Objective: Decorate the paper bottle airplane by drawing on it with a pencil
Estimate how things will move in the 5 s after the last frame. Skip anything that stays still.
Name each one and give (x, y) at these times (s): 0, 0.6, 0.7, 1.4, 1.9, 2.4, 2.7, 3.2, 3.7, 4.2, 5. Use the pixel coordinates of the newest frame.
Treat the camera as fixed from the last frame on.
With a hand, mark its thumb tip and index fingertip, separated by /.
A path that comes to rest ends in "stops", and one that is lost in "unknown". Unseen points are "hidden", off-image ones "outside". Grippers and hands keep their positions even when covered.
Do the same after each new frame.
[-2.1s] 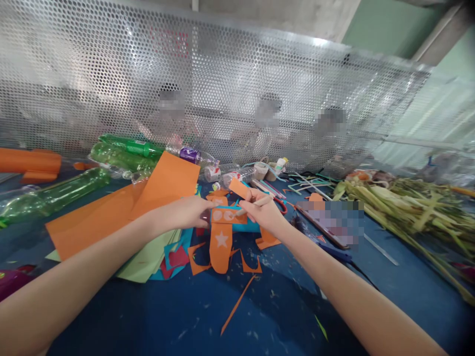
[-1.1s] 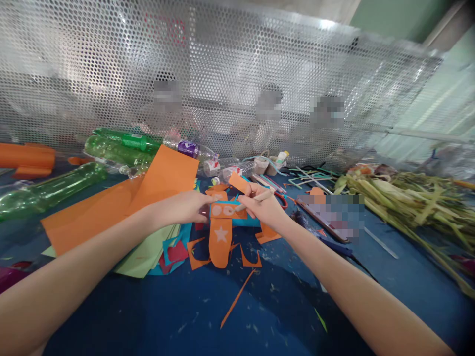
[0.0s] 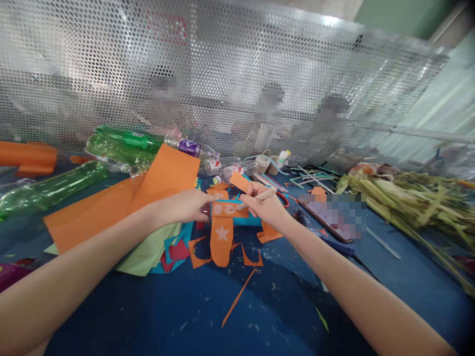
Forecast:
light-colored pencil: (256, 199) (256, 199) (256, 199) (256, 199) (254, 200) (254, 200) (255, 200) (254, 200) (255, 200) (274, 181) (266, 209)
left hand: (211, 219)/(221, 210) (209, 220)/(222, 205) (209, 220)/(221, 207) (210, 219)/(222, 204) (209, 220)/(220, 206) (210, 220)/(219, 209) (211, 219)/(222, 207) (211, 220)/(222, 206) (211, 219)/(222, 208) (216, 222)/(228, 197) (211, 223)/(227, 202)
right hand: (242, 199)/(249, 200) (241, 198)/(250, 200) (241, 198)/(250, 201) (243, 198)/(251, 200) (240, 197)/(249, 201) (240, 198)/(249, 202) (241, 198)/(250, 201) (240, 197)/(249, 200) (240, 196)/(250, 200) (260, 170)/(266, 185) (256, 199)/(268, 209)

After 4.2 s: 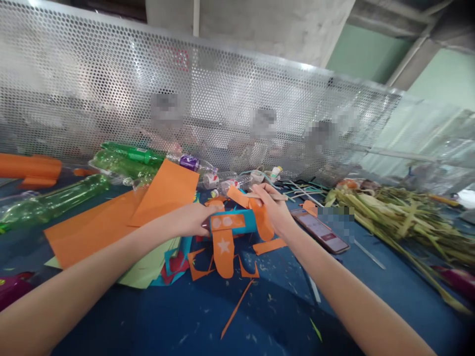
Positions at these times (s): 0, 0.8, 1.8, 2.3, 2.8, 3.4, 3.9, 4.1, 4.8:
light-colored pencil: (267, 195) (261, 221) stops
right hand: (255, 185)/(260, 199) (252, 212)/(263, 221) stops

